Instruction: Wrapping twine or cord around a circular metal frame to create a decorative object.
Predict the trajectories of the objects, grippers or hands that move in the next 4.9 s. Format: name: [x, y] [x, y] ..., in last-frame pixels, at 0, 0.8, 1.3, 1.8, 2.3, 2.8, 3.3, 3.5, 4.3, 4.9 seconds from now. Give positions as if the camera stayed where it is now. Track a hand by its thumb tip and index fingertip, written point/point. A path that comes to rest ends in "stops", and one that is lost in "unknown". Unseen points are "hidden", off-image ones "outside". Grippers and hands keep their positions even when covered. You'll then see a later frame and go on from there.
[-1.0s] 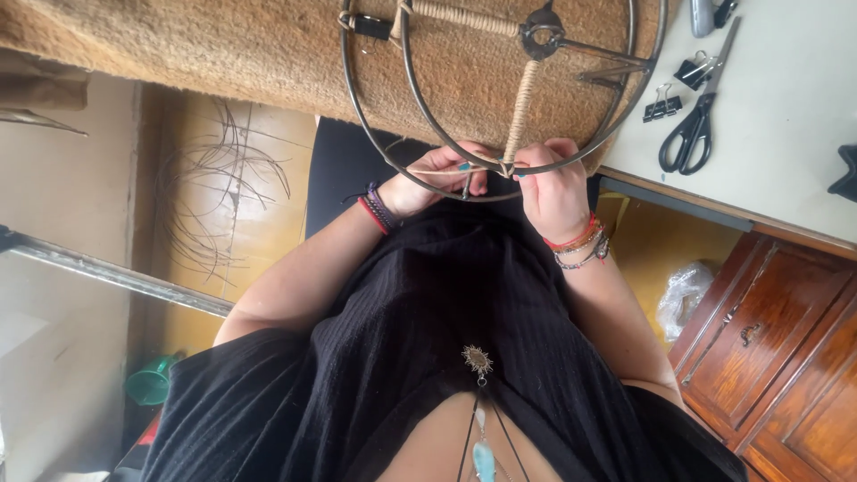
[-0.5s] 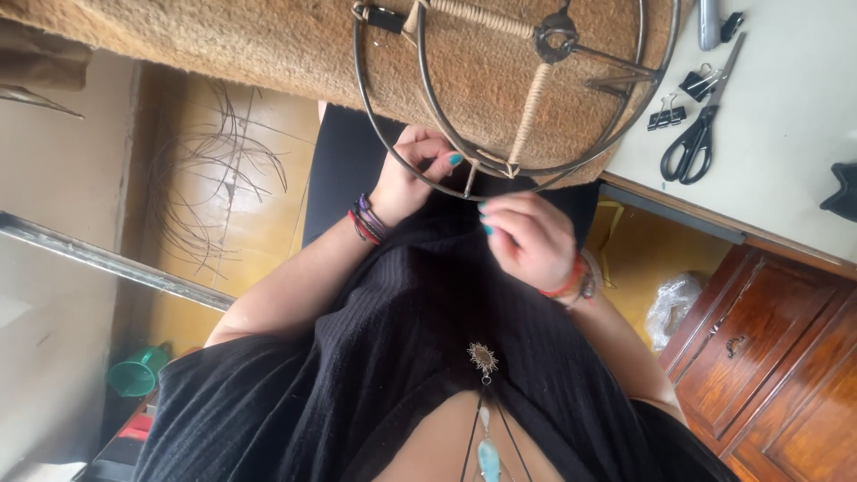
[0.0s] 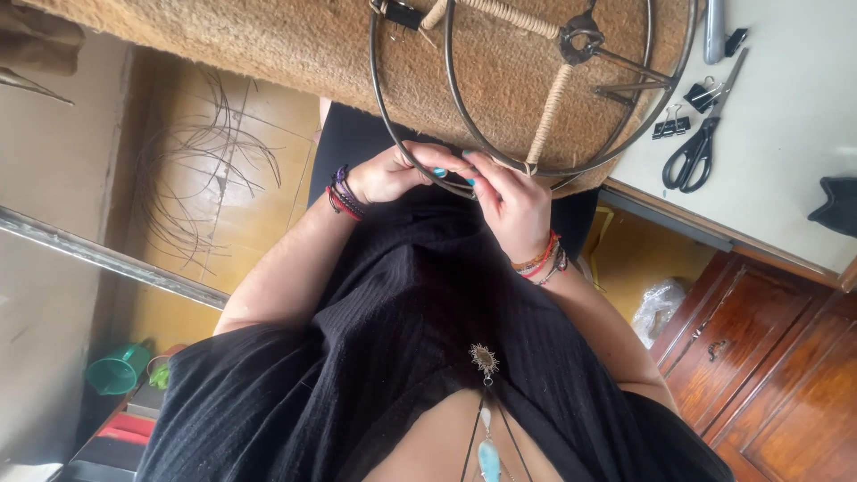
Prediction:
round metal lampshade frame: [538, 64] [566, 48] [539, 60] [533, 73] stops
beige twine strand: [469, 163] [478, 139] [491, 168] [456, 171] [482, 176] [458, 169] [453, 167] [453, 156] [554, 174] [470, 167]
left hand: [447, 170]/[472, 165] [439, 159]/[453, 162] [475, 172]/[488, 169] [465, 175]/[487, 165] [469, 166]/[466, 173] [429, 162]/[446, 176] [439, 162]/[458, 170] [440, 158]/[454, 152] [467, 173]/[487, 165] [464, 172]/[458, 172]
right hand: [476, 173]/[471, 158] [569, 166]/[549, 175] [544, 182]/[525, 190] [524, 186]/[511, 181] [535, 182]/[536, 180] [524, 238]/[524, 229] [459, 176]/[458, 163] [476, 179]/[470, 173] [515, 176]/[505, 189] [507, 229]/[507, 225]

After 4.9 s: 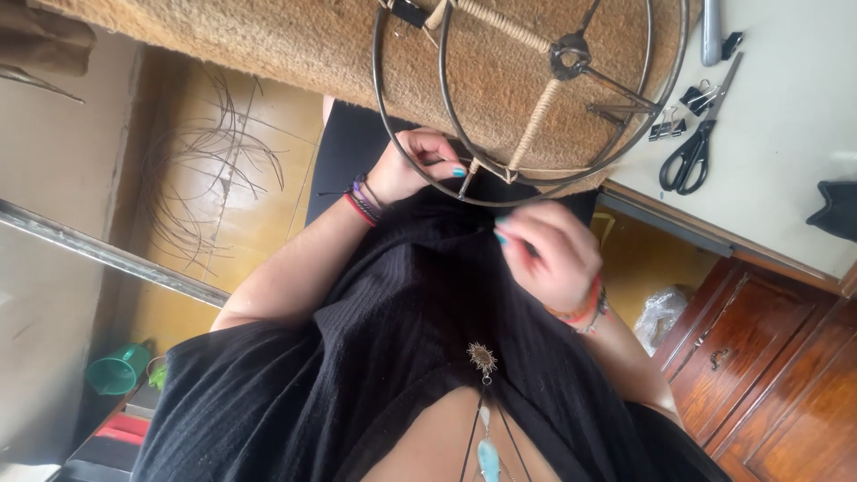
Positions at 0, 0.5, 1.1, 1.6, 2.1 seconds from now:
beige twine strand: [471, 167] [466, 164] [462, 175] [514, 177] [466, 165]
left hand: [465, 172]/[460, 172] [437, 170]/[458, 171] [463, 184]/[485, 170] [468, 173]/[470, 172] [436, 169]/[460, 173]
right hand: [508, 226]/[507, 222] [468, 175]/[462, 166] [524, 175]/[514, 192] [585, 170]/[566, 176] [467, 185]/[464, 161]

